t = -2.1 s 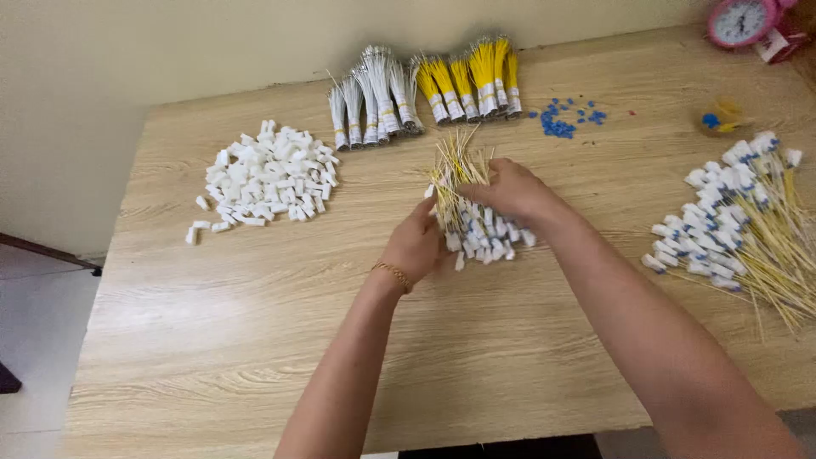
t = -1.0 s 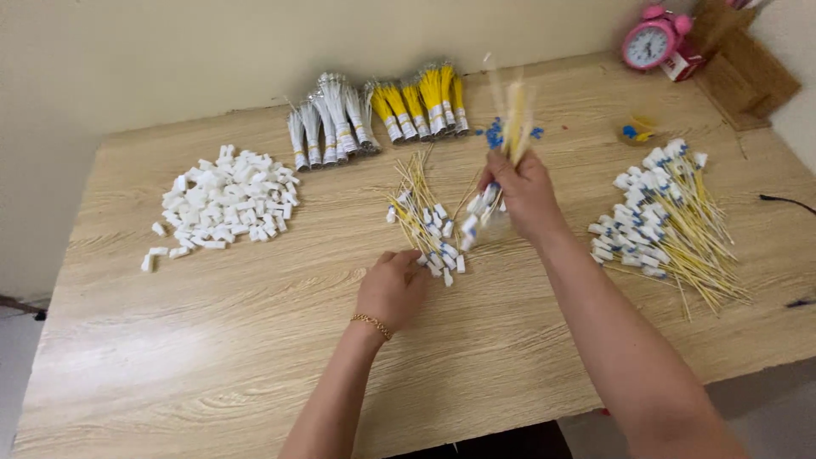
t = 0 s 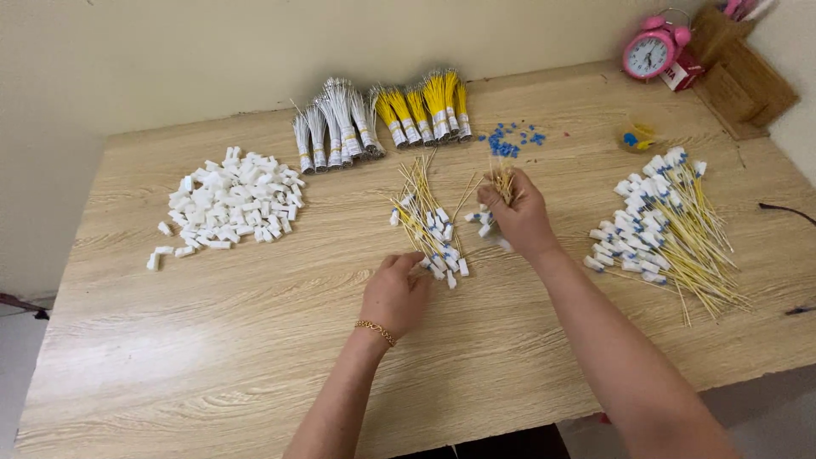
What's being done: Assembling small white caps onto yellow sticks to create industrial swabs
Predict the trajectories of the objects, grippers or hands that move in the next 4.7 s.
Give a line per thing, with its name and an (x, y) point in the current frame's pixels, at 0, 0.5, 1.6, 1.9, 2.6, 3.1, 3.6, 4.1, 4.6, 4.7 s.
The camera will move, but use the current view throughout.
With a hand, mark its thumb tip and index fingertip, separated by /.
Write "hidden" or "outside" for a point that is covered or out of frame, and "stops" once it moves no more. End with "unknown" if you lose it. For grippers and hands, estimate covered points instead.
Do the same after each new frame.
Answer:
bundle of white-capped yellow swabs: (496, 201) (521, 180) (459, 256) (432, 258) (354, 257) (374, 242) (385, 241) (390, 242) stops
small bunch of white-capped yellow swabs: (430, 226) (430, 226) (430, 226) (430, 226) (430, 226) (434, 223) (456, 175) (480, 166) (470, 165) (471, 166)
left hand: (426, 279)/(422, 257) (433, 276)/(429, 253) (478, 262)/(467, 239) (422, 230)/(434, 231) (333, 238)/(341, 234) (358, 223)/(366, 217) (374, 224)/(383, 217) (381, 221)/(392, 215) stops
right hand: (479, 189)/(488, 182) (525, 143)/(512, 155) (432, 209)/(424, 225) (447, 220)/(443, 186) (454, 217)/(481, 221) (425, 231)/(441, 220) (457, 188)/(466, 188) (480, 145)/(476, 157) (487, 134)/(479, 150) (487, 134)/(477, 147)

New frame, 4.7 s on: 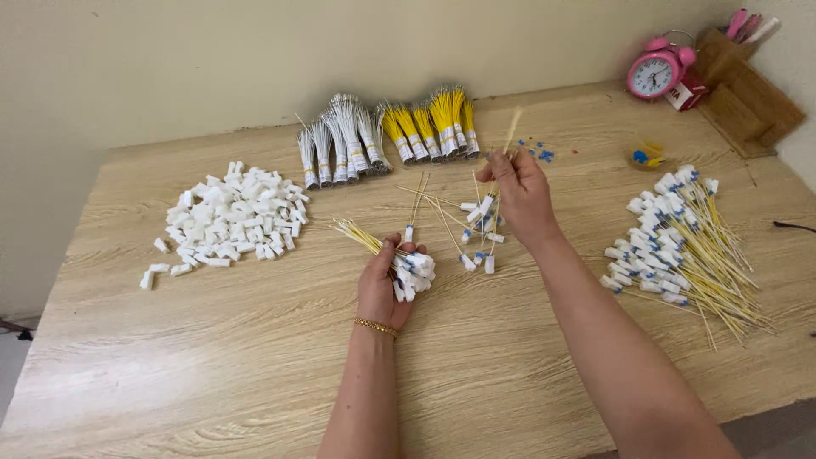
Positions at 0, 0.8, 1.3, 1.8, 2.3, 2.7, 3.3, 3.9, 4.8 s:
bundle of white-capped yellow swabs: (398, 263) (400, 265) (448, 251) (436, 252) (375, 271) (391, 270) (406, 255) (445, 238) (378, 243)
small bunch of white-capped yellow swabs: (495, 186) (514, 205) (549, 184) (563, 201) (557, 214) (550, 225) (567, 203) (576, 284) hidden
left hand: (388, 243)/(397, 236) (390, 244)/(400, 238) (492, 261)/(466, 242) (465, 256)/(453, 255) (384, 242)/(392, 241) (405, 244)/(411, 243) (435, 237)/(427, 228) (473, 232)/(468, 229) (348, 227)/(354, 224)
right hand: (496, 153)/(485, 166) (480, 156)/(494, 162) (477, 136)/(458, 149) (494, 146)/(478, 156) (500, 153)/(494, 165) (509, 152)/(496, 164) (546, 120)/(519, 136) (446, 144)/(436, 185) (421, 284)/(426, 258)

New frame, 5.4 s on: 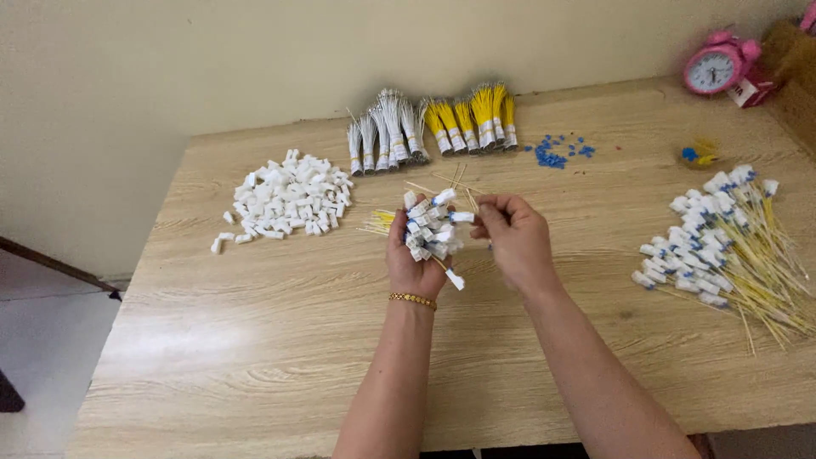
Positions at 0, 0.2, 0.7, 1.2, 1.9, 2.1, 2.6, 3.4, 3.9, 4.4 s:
bundle of white-capped yellow swabs: (423, 227) (429, 233) (434, 232) (413, 251) (391, 257) (393, 258) (394, 259) (394, 259) (396, 257) (436, 260)
left hand: (404, 210)/(419, 199) (413, 215)/(432, 206) (415, 209)/(426, 204) (392, 226)/(411, 223) (371, 235)/(382, 238) (375, 237)/(385, 239) (378, 237)/(388, 240) (376, 237)/(394, 239) (384, 234)/(396, 236) (436, 234)/(444, 236)
right hand: (482, 209)/(480, 203) (499, 189)/(502, 177) (508, 220)/(502, 218) (490, 232)/(501, 218) (496, 207)/(496, 207) (480, 225)/(494, 223) (442, 181)/(463, 182) (465, 173)/(476, 171) (553, 129)/(538, 154) (513, 195)/(506, 201)

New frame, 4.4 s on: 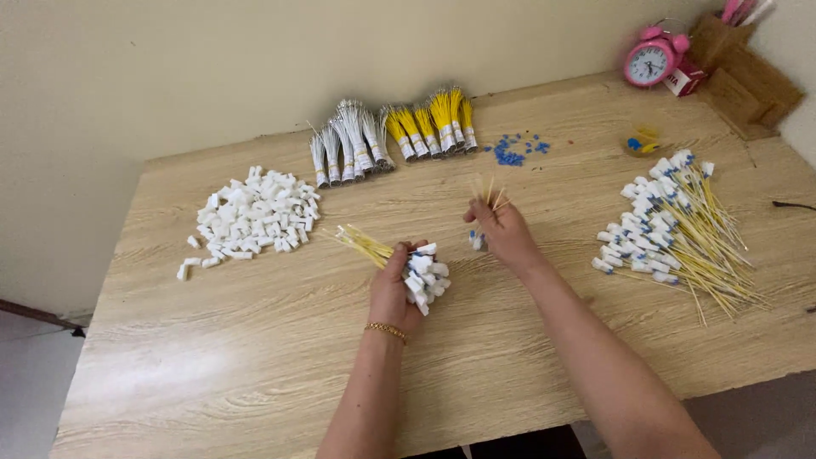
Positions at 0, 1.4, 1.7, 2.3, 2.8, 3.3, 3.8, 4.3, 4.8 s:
bundle of white-capped yellow swabs: (411, 269) (407, 270) (402, 276) (381, 284) (397, 285) (396, 286) (396, 285) (410, 267) (409, 273)
large pile of white-capped yellow swabs: (668, 229) (665, 222) (643, 229) (488, 215) (481, 208) stops
left hand: (409, 244)/(417, 244) (404, 244)/(410, 246) (397, 247)/(404, 249) (374, 253)/(380, 253) (394, 255)/(404, 258) (392, 255)/(398, 255) (391, 260)/(396, 261) (403, 242)/(409, 242) (410, 242)/(416, 244)
right hand: (480, 200)/(474, 206) (658, 273)/(690, 224) (597, 262)/(641, 250) (523, 282)/(543, 225) (547, 277)/(551, 258) (527, 283)/(528, 274) (694, 221)/(689, 218) (650, 168)/(639, 175) (579, 188)/(585, 193)

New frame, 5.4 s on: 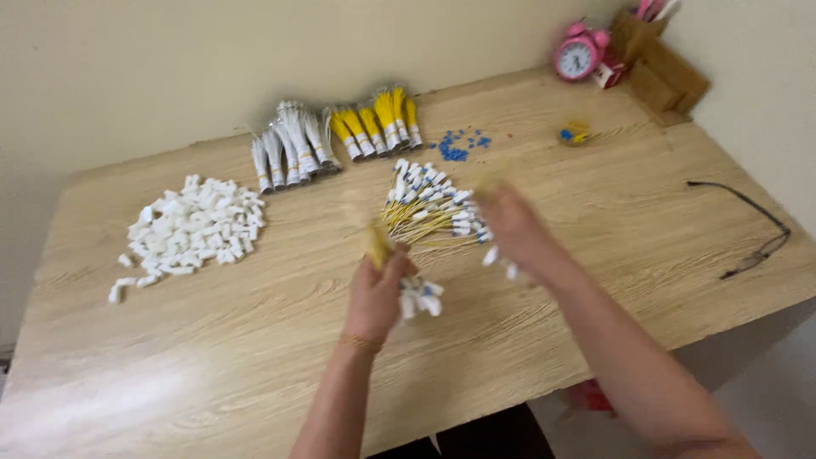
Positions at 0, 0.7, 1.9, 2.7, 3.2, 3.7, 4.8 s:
bundle of white-capped yellow swabs: (399, 274) (379, 309) (340, 311) (352, 304) (364, 303) (421, 264) (319, 301)
left hand: (409, 253)/(416, 254) (392, 311)/(393, 304) (334, 284)/(341, 283) (350, 279)/(355, 278) (363, 279)/(369, 276) (428, 269)/(420, 264) (299, 277)/(304, 275)
right hand: (484, 200)/(473, 211) (367, 263)/(359, 256) (447, 247)/(445, 236) (489, 169)/(492, 193) (509, 178)/(503, 181) (405, 235)/(394, 224) (470, 288)/(480, 272)

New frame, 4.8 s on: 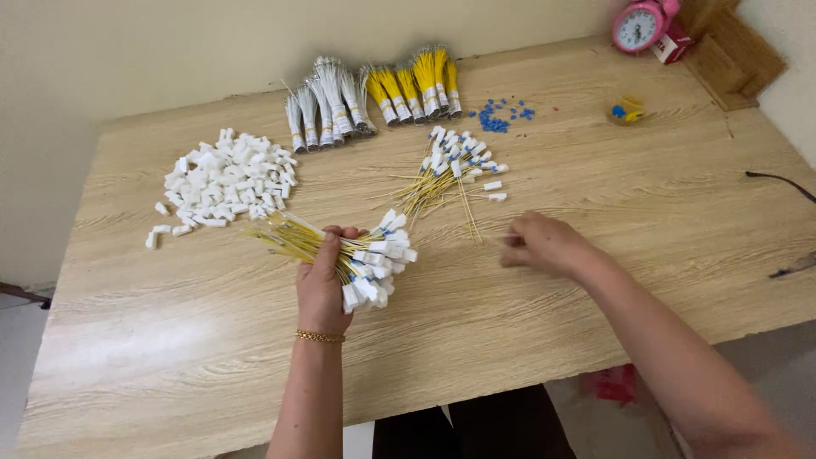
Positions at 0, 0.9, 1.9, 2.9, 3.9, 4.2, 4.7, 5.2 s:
bundle of white-capped yellow swabs: (353, 259) (346, 252) (347, 253) (368, 252) (427, 233) (422, 235) (385, 244) (396, 255)
large pile of white-capped yellow swabs: (446, 170) (439, 162) (457, 156) (514, 175) (448, 218) (442, 227) (465, 197) (463, 179)
left hand: (336, 233)/(340, 231) (331, 230)/(336, 226) (332, 229)/(337, 226) (356, 226)/(361, 224) (432, 219)/(425, 224) (420, 225)/(419, 230) (402, 234)/(403, 220) (419, 238)/(415, 250)
right hand: (503, 260)/(515, 245) (438, 189)/(442, 169) (448, 151)/(456, 136) (506, 139)/(496, 149) (421, 183)/(408, 188) (409, 207)/(404, 188) (450, 153)/(449, 171) (457, 138)/(442, 129)

